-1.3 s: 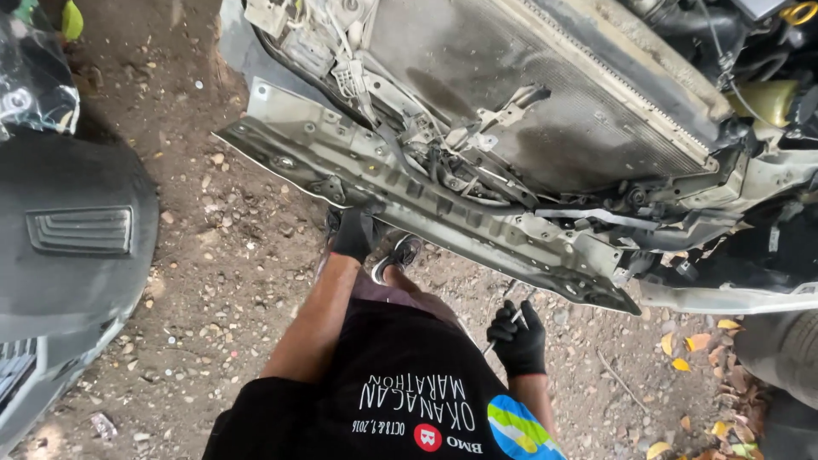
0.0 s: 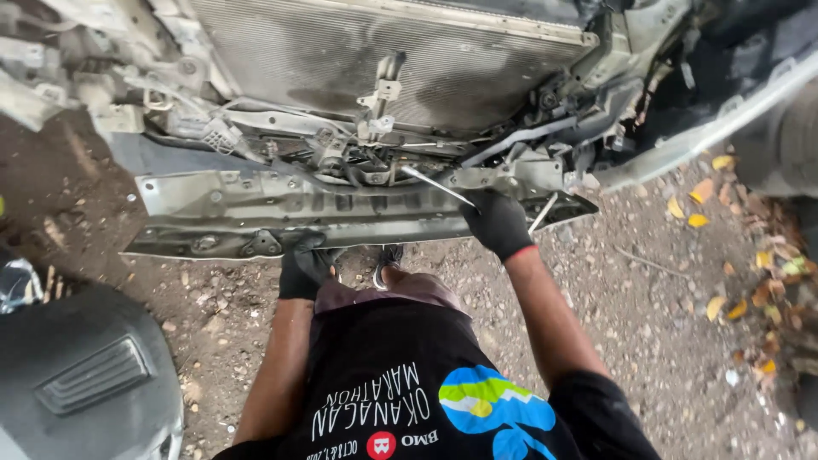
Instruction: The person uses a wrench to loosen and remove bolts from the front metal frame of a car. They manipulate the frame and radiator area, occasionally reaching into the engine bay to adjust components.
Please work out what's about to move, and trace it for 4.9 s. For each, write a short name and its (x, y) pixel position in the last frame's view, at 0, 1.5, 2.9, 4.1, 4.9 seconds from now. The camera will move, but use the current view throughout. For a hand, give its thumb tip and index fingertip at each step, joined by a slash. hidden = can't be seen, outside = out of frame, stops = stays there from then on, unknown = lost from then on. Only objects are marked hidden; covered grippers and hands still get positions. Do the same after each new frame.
grey metal radiator support crossbar: (364, 213) (343, 225) (328, 149) (338, 116) (370, 104)
chrome T-handle socket wrench: (476, 206) (436, 199) hidden (487, 66) (482, 217)
left hand: (317, 238)/(317, 230) (317, 231)/(319, 222) (267, 170)/(278, 173) (269, 131)/(280, 121) (284, 107)/(296, 106)
right hand: (461, 207)/(463, 196) (424, 224)/(445, 213) (391, 150)/(396, 123) (442, 71)/(445, 59) (458, 215)/(443, 218)

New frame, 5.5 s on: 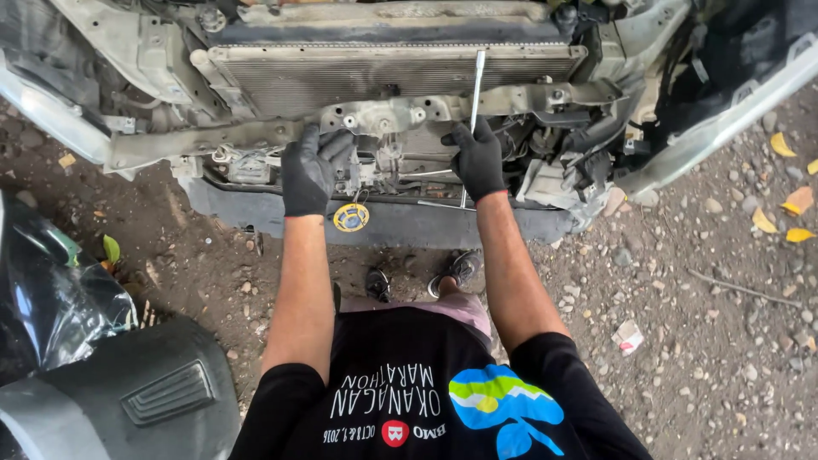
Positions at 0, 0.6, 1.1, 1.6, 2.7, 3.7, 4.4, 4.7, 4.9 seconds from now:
grey metal radiator support crossbar: (381, 118) (391, 104) (391, 123) (409, 123) (393, 125) (357, 112) (360, 125) (365, 118) (369, 117)
chrome T-handle socket wrench: (472, 130) (459, 125) (468, 137) (479, 139) (475, 140) (461, 113) stops
left hand: (309, 127)/(324, 122) (350, 133)/(346, 128) (350, 132)/(350, 133) (378, 135)/(385, 140) (374, 146)/(379, 139) (299, 136)/(306, 135) (310, 143)/(306, 136) (359, 146)/(307, 107) (365, 143)/(333, 110)
right hand: (458, 126)/(455, 126) (454, 115)/(435, 128) (464, 122)/(443, 141) (458, 130)/(464, 132) (443, 137)/(461, 151) (448, 84)/(442, 99) (444, 85)/(434, 96) (444, 86)/(434, 98) (441, 87)/(429, 100)

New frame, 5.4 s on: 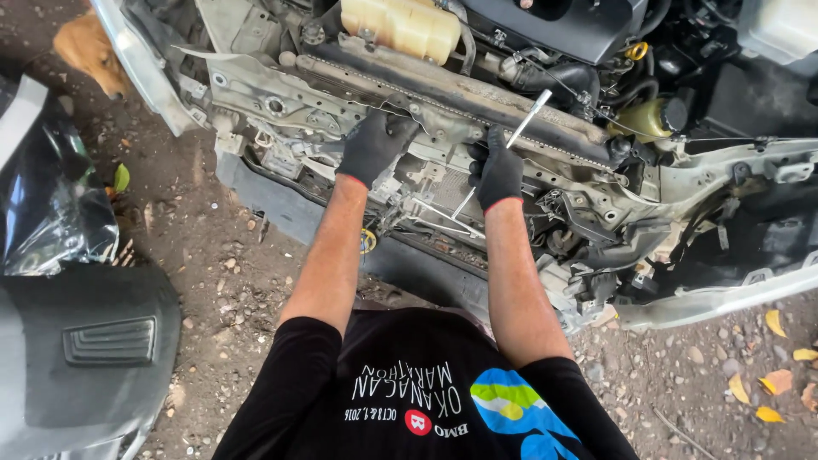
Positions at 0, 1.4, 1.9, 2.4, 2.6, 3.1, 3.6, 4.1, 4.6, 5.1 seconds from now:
grey metal radiator support crossbar: (431, 132) (460, 150) (457, 155) (451, 154) (450, 155) (453, 151) (454, 160) stops
chrome T-handle socket wrench: (501, 153) (667, 193) (692, 82) (574, 62) (564, 60) (572, 47) (577, 68) (593, 60) outside outside
left hand: (413, 127)/(403, 111) (419, 141)/(412, 145) (413, 146)/(407, 155) (412, 146)/(409, 142) (414, 149)/(411, 148) (419, 146)/(410, 152) (417, 157)/(406, 165) (418, 146)/(408, 151) (415, 156)/(402, 161) (411, 151)/(405, 149)
right hand: (496, 127)/(478, 136) (625, 160)/(631, 154) (672, 64)/(672, 60) (567, 39)/(560, 50) (563, 44)/(562, 47) (560, 46)/(572, 33) (544, 24)/(567, 15) (588, 66)/(596, 56) outside outside

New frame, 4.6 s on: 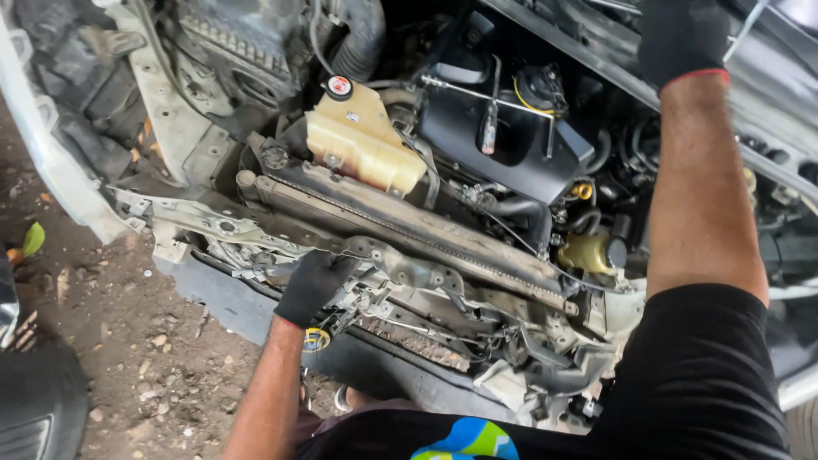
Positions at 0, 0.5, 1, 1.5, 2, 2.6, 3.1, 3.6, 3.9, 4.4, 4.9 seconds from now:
grey metal radiator support crossbar: (390, 272) (387, 271) (388, 276) (383, 261) (401, 256) (405, 268) (407, 268) (412, 266) (407, 266) stops
chrome T-handle socket wrench: (709, 15) (671, 9) (649, 36) hidden hidden hidden hidden hidden hidden hidden hidden
screwdriver-style pry tool with worn handle: (492, 111) (492, 111) (492, 111) (501, 105) (432, 294) (374, 333) (374, 328) (377, 322) (368, 324) (365, 324) (372, 314)
left hand: (352, 264)/(338, 267) (347, 264)/(341, 259) (349, 265)/(347, 255) (358, 257)/(345, 260) (362, 258)/(361, 250) (361, 273)/(360, 262) stops
right hand: (654, 23)/(655, 22) (639, 25)/(632, 16) (572, 57)/(580, 50) (495, 114)/(505, 110) (438, 323)/(451, 295) (371, 367)/(381, 335) (371, 357)/(379, 327) (377, 349)/(381, 317) (365, 355)/(376, 326) (365, 355)/(374, 325) (371, 346)/(378, 314)

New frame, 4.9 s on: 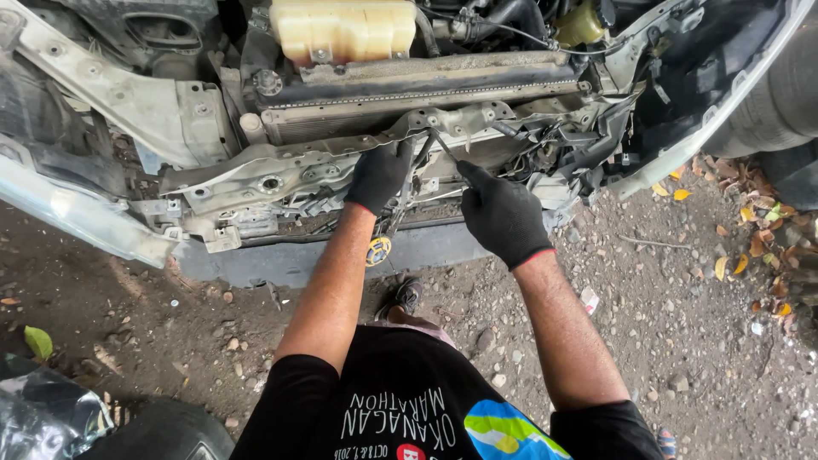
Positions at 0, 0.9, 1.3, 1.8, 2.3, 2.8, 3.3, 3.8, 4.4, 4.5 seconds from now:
screwdriver-style pry tool with worn handle: (456, 162) (449, 162) (441, 158) (446, 159) (446, 156) (448, 157) (447, 160) (441, 156) (432, 162) (431, 163)
right hand: (467, 192)/(460, 163) (458, 195)/(453, 162) (453, 192)/(446, 160) (454, 191)/(451, 159) (455, 191)/(452, 159) (460, 190)/(455, 159) (458, 192)/(453, 159) (453, 189)/(444, 156) (443, 193)/(437, 161) (442, 194)/(436, 161)

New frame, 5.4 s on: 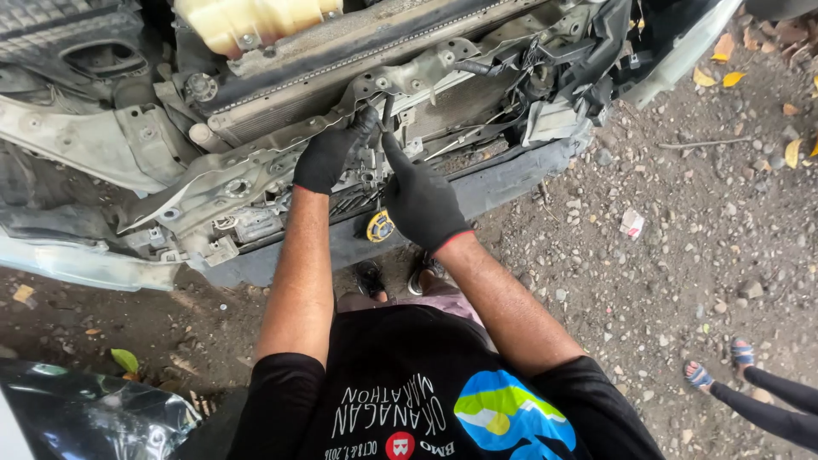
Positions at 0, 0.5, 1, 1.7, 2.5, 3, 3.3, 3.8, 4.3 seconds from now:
left hand: (370, 113)/(368, 127) (371, 117)/(371, 123) (380, 113)/(365, 106) (375, 109)/(365, 117) (362, 127)/(368, 106) (364, 132)/(373, 111) (358, 119)/(367, 99) (361, 116)/(373, 135) (354, 108)/(365, 122)
right hand: (393, 185)/(388, 130) (396, 181)/(391, 130) (415, 182)/(411, 133) (403, 186)/(401, 138) (418, 166)/(400, 125) (411, 152)/(397, 119) (397, 173)/(386, 130) stops

